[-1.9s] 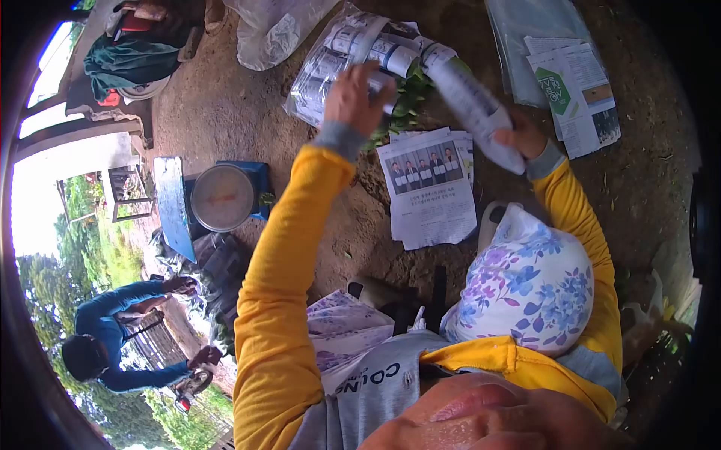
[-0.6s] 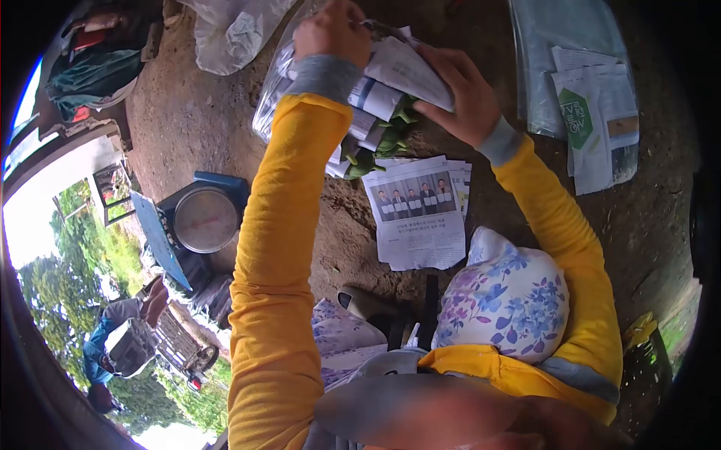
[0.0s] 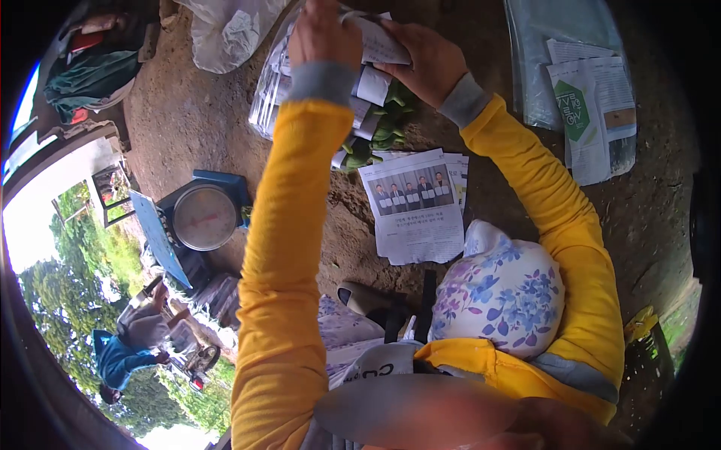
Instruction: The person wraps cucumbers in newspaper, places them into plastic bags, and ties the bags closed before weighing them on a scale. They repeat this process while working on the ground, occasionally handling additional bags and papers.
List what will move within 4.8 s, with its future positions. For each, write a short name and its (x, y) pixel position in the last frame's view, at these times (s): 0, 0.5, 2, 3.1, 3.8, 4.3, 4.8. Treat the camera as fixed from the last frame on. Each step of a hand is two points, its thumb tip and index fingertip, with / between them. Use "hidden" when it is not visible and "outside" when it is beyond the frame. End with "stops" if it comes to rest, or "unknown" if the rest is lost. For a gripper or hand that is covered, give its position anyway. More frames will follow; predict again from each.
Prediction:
clear plastic bag of wrapped cucumbers: (344, 84) (322, 73) (270, 189) (164, 232) (157, 228) (148, 247) (150, 252)
thick cucumber wrapped in white newspaper: (381, 42) (419, 54) (347, 220) (152, 230) stops
left hand: (354, 17)/(329, 3) (338, 88)/(319, 85) (179, 284)/(172, 271) (113, 280)/(112, 278) (130, 284)/(121, 281) (151, 310)/(137, 316) (274, 292)/(264, 273)
right hand: (382, 62)/(388, 21) (456, 71)/(464, 53) (368, 255)/(352, 224) (138, 245)/(146, 234) (180, 241)/(193, 219) (436, 78)/(433, 46) (519, 54)/(524, 41)

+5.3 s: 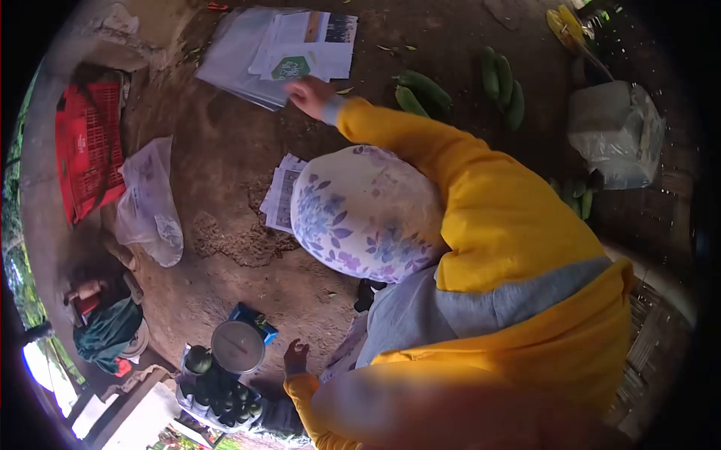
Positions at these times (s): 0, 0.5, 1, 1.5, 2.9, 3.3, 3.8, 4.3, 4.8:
pair of green cucumbers: (419, 94) (419, 96) (409, 115) (329, 113) (289, 113) stops
pair of green cucumbers: (497, 77) (497, 77) (497, 77) (497, 77) (495, 68) (495, 68) (493, 68) (367, 36) (300, 80)
left hand: (306, 347)/(296, 339) (295, 352)/(287, 345) (294, 356)/(286, 350) (299, 362)/(293, 358) stops
right hand: (306, 112)/(300, 103) (433, 93)/(439, 77) (418, 132)/(426, 112) (341, 130)/(338, 111) (481, 87)/(502, 79) (486, 84)/(503, 79) (481, 85)/(494, 78) (374, 62)/(381, 49) (338, 78)/(334, 60)

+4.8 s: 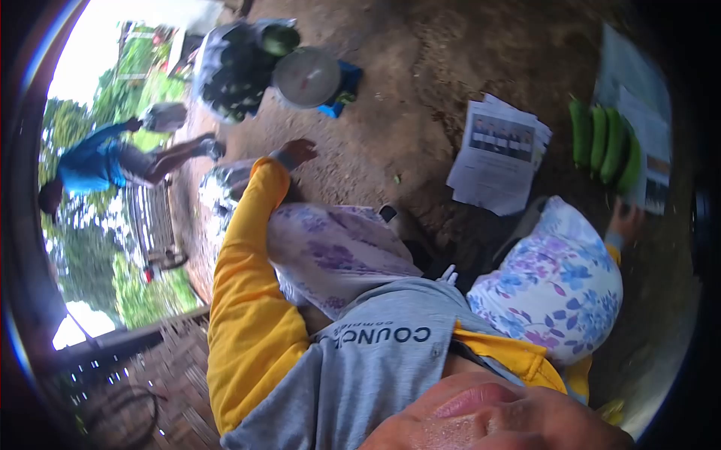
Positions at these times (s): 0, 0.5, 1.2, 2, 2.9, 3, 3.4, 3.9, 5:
single green cucumber: hidden hidden (597, 355) (559, 134) (500, 153) (500, 153) (501, 143) (503, 127) (492, 103)
newspaper sheet with a group photo: (497, 156) (497, 156) (497, 156) (497, 156) (495, 161) (495, 159) (500, 140) (503, 126) (491, 103)
left hand: (315, 154)/(315, 146) (332, 138)/(328, 127) (311, 151)/(315, 140) (451, 186)/(464, 171) (466, 187)/(467, 182) (466, 177)/(466, 172) (478, 139)/(471, 130) (483, 127)/(472, 121) (494, 140)/(485, 118)
right hand: (619, 199)/(635, 198) (619, 267)/(628, 270) (597, 343)/(594, 342) (564, 160)/(572, 140) (506, 214)/(504, 198) (506, 211)/(505, 198) (524, 156)/(526, 149) (522, 132)/(525, 123) (492, 118)/(496, 104)

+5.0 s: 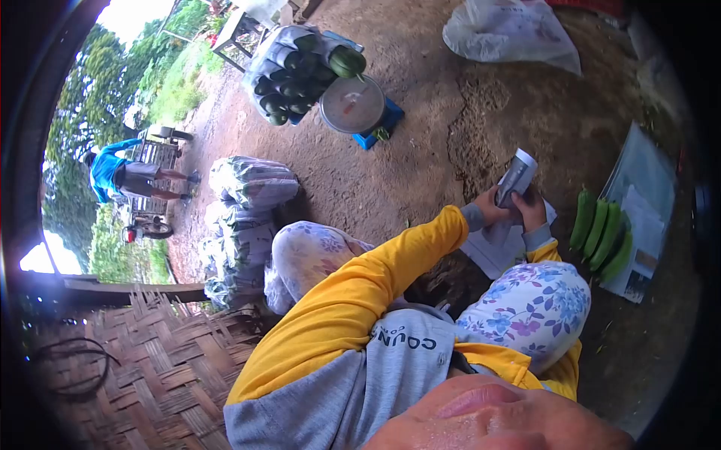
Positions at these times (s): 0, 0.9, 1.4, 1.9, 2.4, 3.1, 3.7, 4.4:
clear plastic bag of wrapped cucumbers: (293, 73) (293, 73) (292, 69) (313, 71) (309, 67) (311, 63) (303, 80) (321, 135)
thick cucumber wrapped in white newspaper: (342, 60) (342, 60) (342, 60) (342, 60) (342, 60) (342, 60) (344, 56) (374, 103)
single green cucumber: (515, 180) (509, 168) (506, 107) (426, 85) (294, 98) (297, 76) (377, 76) hidden
newspaper sheet with a group photo: (515, 180) (511, 166) (511, 108) (437, 85) (310, 91) (314, 69) (388, 75) (391, 148)
left hand: (509, 214)/(506, 192) (512, 183)/(523, 172) (281, 49)/(266, 41) (260, 100)/(257, 101) (264, 108)/(258, 107) (254, 87)/(251, 84) (257, 97)/(259, 101) (289, 146)/(279, 159)
right hand: (513, 195)/(519, 182) (515, 213)/(516, 181) (503, 113)/(501, 107) (414, 84)/(414, 83) (282, 103)/(289, 100) (287, 81)/(290, 72) (373, 71)/(370, 72) (387, 131)/(372, 117)

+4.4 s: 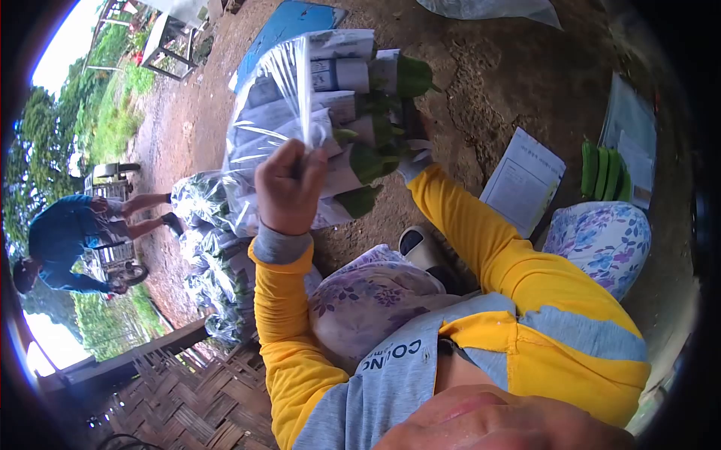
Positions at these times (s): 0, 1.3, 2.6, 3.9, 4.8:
clear plastic bag of wrapped cucumbers: (315, 124) (408, 157) (365, 164) (346, 164) (361, 155)
thick cucumber wrapped in white newspaper: (400, 74) (499, 87) (502, 206) (475, 202) (471, 195)
single green cucumber: hidden (556, 102) (439, 122) (394, 123) (409, 134)
newspaper sheet with a group photo: (412, 126) (556, 102) (439, 122) (397, 123) (403, 124)
left hand: (319, 151)/(306, 173) (372, 119)/(373, 125) (410, 101)/(407, 96) (361, 92)/(352, 88) (340, 98)/(332, 96)
right hand: (418, 108)/(390, 92) (564, 118)/(566, 76) (419, 139)/(420, 117) (401, 136)/(380, 91) (341, 101)/(347, 94)

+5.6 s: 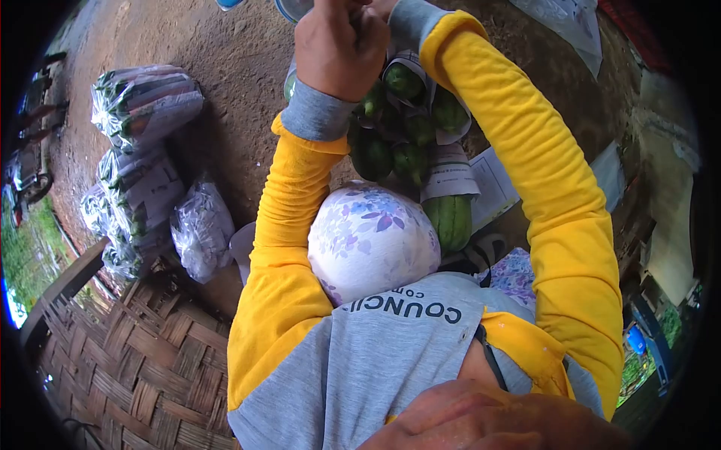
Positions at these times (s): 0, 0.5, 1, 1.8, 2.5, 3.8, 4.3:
clear plastic bag of wrapped cucumbers: (389, 118) (376, 101) (379, 104) (452, 122) (462, 151) (484, 148) (450, 153)
thick cucumber wrapped in white newspaper: (448, 202) (452, 199) (448, 204) (546, 150) (538, 155) (546, 172) hidden
left hand: (370, 7)/outside (284, 87)/(276, 84) (285, 86)/(295, 84) (287, 57)/(309, 46) (409, 114)/(370, 70) (389, 135)/(389, 139) (354, 112)/(358, 123)
right hand: (322, 7)/outside (434, 60)/(444, 28) (460, 135)/(473, 120) (571, 100)/(567, 90) (546, 123)/(539, 118) (381, 179)/(376, 167) (607, 197)/(625, 185)

